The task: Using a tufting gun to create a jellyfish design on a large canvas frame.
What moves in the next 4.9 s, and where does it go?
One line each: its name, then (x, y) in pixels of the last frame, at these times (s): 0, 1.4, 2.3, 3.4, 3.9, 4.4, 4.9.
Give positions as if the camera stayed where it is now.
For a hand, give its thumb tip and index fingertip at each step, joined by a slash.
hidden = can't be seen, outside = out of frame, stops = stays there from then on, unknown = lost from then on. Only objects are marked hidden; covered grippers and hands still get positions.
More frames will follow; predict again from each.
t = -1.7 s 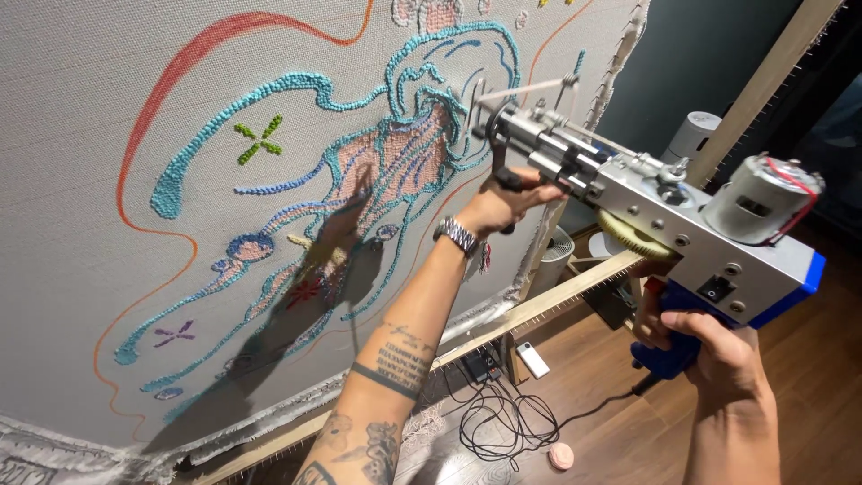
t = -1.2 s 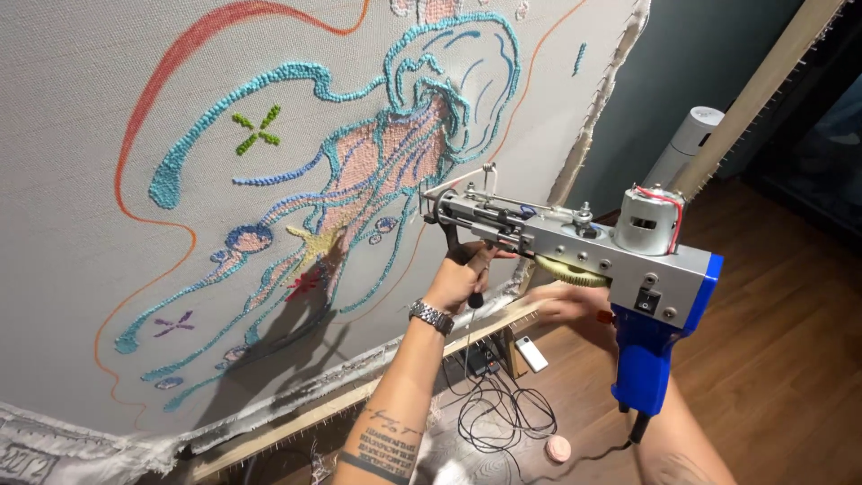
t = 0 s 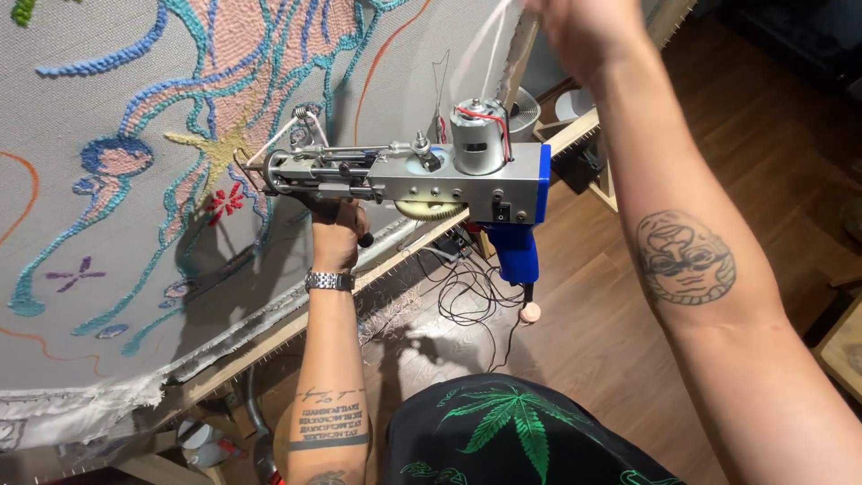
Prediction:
blue and silver tufting gun: (438, 182) (533, 159) (580, 72) (580, 41) (551, 42) (467, 46) (496, 42)
pale pink yarn strand: (482, 38) (421, 238) (424, 144) (432, 125) (432, 108) (405, 107) (413, 106)
left hand: (352, 196)/(350, 215) (425, 187)/(430, 175) (441, 65)/(437, 61) (437, 43)/(433, 44) (421, 25)/(428, 31) (383, 12)/(388, 16) (390, 17)/(396, 26)
right hand: outside (566, 205)/(561, 200) (584, 151)/(585, 145) (574, 120)/(570, 117) (535, 108)/(542, 115) (440, 112)/(465, 75) (480, 98)/(497, 152)

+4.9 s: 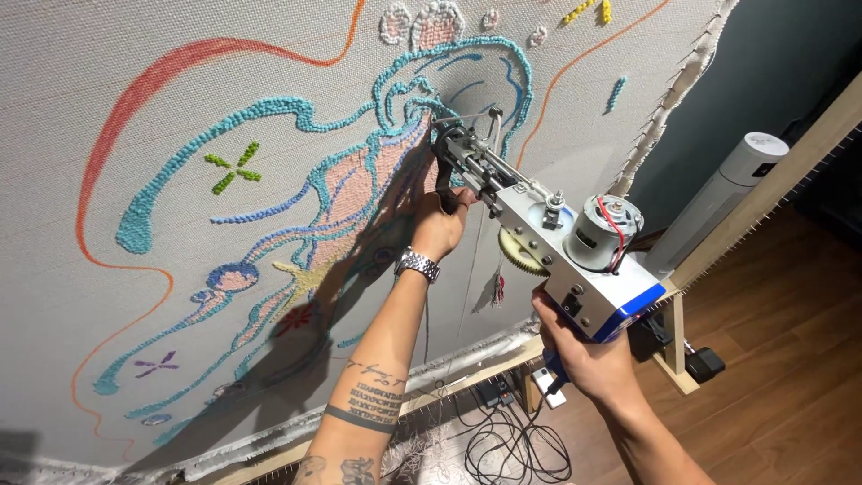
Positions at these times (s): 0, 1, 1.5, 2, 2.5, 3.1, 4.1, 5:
blue and silver tufting gun: (555, 242) (633, 250) (708, 265) (646, 272) (598, 277) (595, 284) (601, 291) (578, 277)
pale pink yarn strand: (471, 263) (505, 273) (532, 291) (503, 307) (471, 310) (465, 311) (466, 319) (460, 308)
left hand: (468, 194)/(471, 199) (495, 230)/(515, 222) (553, 236)/(557, 244) (504, 256)/(523, 248) (479, 257)/(492, 261) (473, 257)/(488, 261) (478, 269)/(488, 274) (481, 256)/(481, 257)
right hand: (536, 301)/(544, 349) (634, 325)/(640, 315) (711, 357)/(713, 342) (662, 363)/(668, 352) (614, 364)/(606, 340) (606, 368)/(612, 367) (611, 377)/(615, 378) (583, 367)/(585, 358)

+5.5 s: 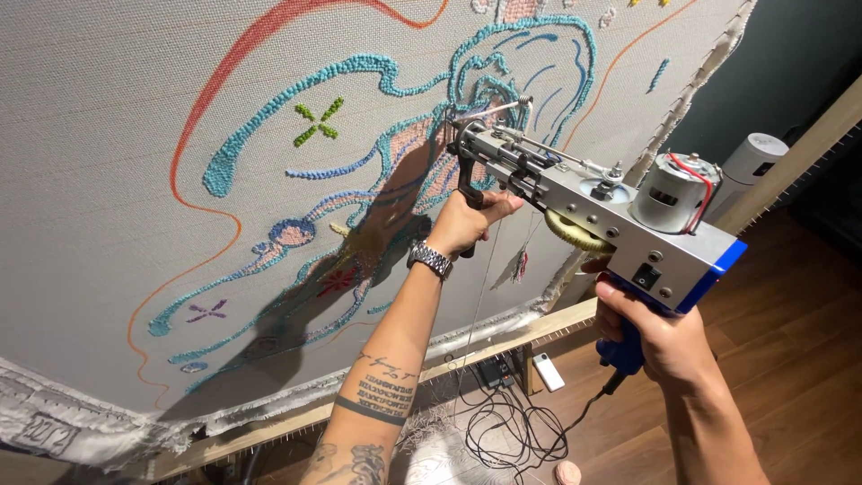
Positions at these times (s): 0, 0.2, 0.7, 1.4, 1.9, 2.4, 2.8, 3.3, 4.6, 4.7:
blue and silver tufting gun: (603, 218) (583, 211) (551, 208) (547, 207) (544, 211) (546, 207) (556, 203) (625, 219) (663, 249) (655, 245)
pale pink yarn strand: (493, 256) (484, 245) (467, 243) (470, 236) (472, 239) (467, 235) (474, 241) (500, 250) (528, 262) (526, 263)
left hand: (517, 207)/(512, 209) (507, 192)/(499, 187) (482, 185)/(479, 187) (482, 185)/(475, 186) (479, 186)/(470, 187) (485, 180)/(479, 178) (496, 178)/(500, 173) (518, 194)/(533, 198) (458, 156)/(467, 168) (473, 195)/(478, 188)
right hand: (604, 293)/(599, 279) (578, 269)/(585, 284) (551, 276)/(549, 251) (546, 284)/(543, 275) (544, 287)/(542, 275) (543, 278)/(539, 272) (555, 279)/(557, 272) (626, 300)/(630, 292) (669, 337)/(673, 313) (663, 335)/(664, 306)

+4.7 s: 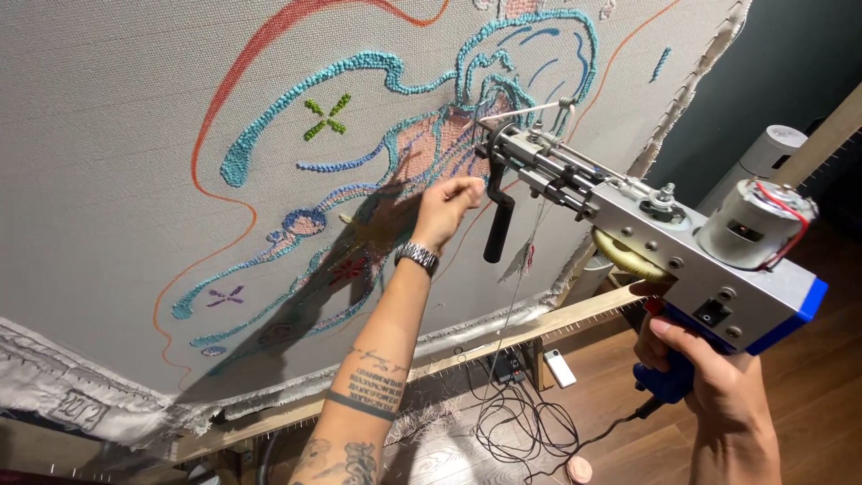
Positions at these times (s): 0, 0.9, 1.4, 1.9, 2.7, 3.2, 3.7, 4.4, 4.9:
blue and silver tufting gun: (655, 237) (639, 233) (640, 223) (628, 209) (645, 213) (651, 217) (647, 211) (621, 192) (556, 206)
pale pink yarn strand: (528, 256) (507, 271) (506, 268) (503, 265) (505, 262) (505, 261) (505, 263) (498, 252) (475, 240)
left hand: (479, 190)/(483, 184) (526, 235)/(523, 248) (538, 224)/(526, 230) (539, 220)/(529, 220) (544, 220)/(531, 219) (543, 226)/(531, 223) (545, 221)/(532, 218) (536, 204)/(530, 205) (502, 184)/(493, 179)
right hand: (661, 325)/(664, 298) (648, 316)/(642, 306) (644, 303)/(645, 292) (634, 290)/(635, 284) (653, 292)/(656, 289) (660, 297)/(652, 283) (656, 290)/(655, 290) (631, 277)/(628, 264) (546, 283)/(551, 281)

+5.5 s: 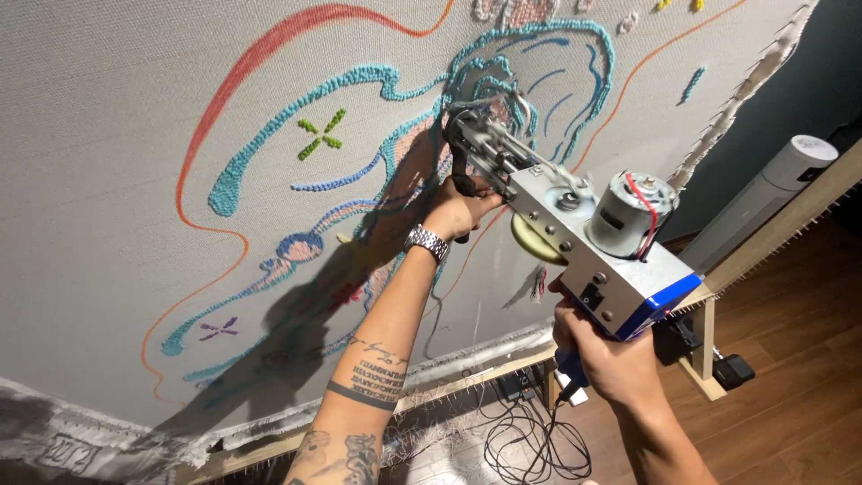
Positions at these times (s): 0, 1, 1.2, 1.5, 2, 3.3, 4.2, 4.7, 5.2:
blue and silver tufting gun: (566, 226) (682, 259) (705, 261) (731, 271) (687, 302) (656, 326) (671, 326) (674, 321) (658, 311)
pale pink yarn strand: (482, 256) (533, 295) (541, 298) (539, 297) (525, 327) (513, 351) (515, 353) (518, 362) (506, 362)
left hand: (499, 199)/(492, 198) (559, 239)/(571, 239) (568, 237)/(575, 241) (571, 236)/(575, 239) (553, 271)/(566, 268) (543, 296)/(551, 298) (542, 307)/(549, 311) (546, 310)/(560, 305) (531, 307)/(537, 323)
right hand: (563, 316)/(563, 304) (696, 369)/(691, 355) (712, 376)/(697, 355) (731, 391)/(703, 350) (702, 405)/(687, 372) (684, 417)/(671, 392) (693, 414)/(671, 381) (707, 405)/(673, 387) (690, 397)/(652, 377)

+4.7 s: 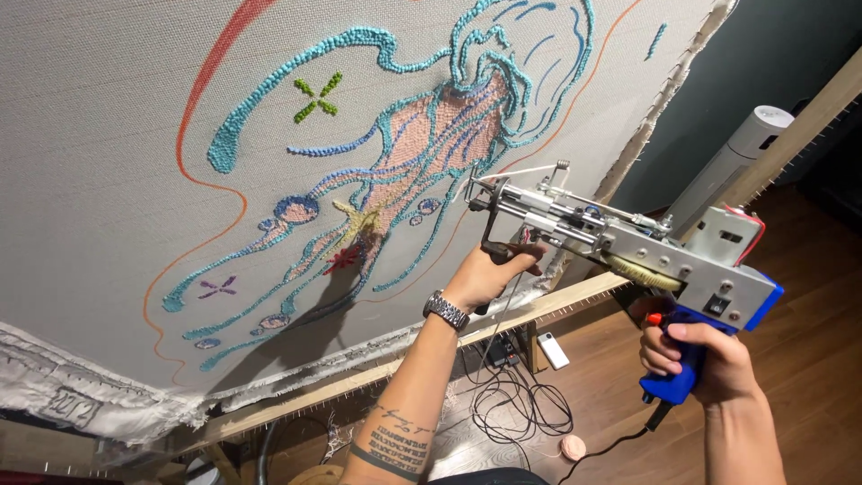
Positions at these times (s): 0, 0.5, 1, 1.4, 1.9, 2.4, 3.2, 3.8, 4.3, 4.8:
blue and silver tufting gun: (646, 259) (632, 253) (642, 265) (648, 271) (652, 273) (661, 209) (636, 188) (571, 178) (557, 188) (550, 183)
pale pink yarn strand: (506, 307) (494, 309) (498, 313) (502, 313) (499, 309) (512, 251) (504, 230) (488, 225) stops
left hand: (531, 257)/(544, 254) (517, 257)/(523, 273) (503, 276)/(526, 257) (525, 262)/(523, 256) (537, 253)/(531, 248) (521, 201)/(533, 190) (527, 170)/(524, 176) (511, 162)/(503, 158) (498, 156)/(488, 157) (470, 142)/(473, 140)
right hand: (675, 330)/(646, 318) (661, 327)/(627, 313) (669, 339)/(642, 319) (672, 346)/(643, 320) (673, 348)/(649, 307) (666, 297)/(661, 272) (639, 267)/(632, 257) (586, 257)/(590, 240) (552, 266)/(545, 243) (546, 255)/(539, 235)

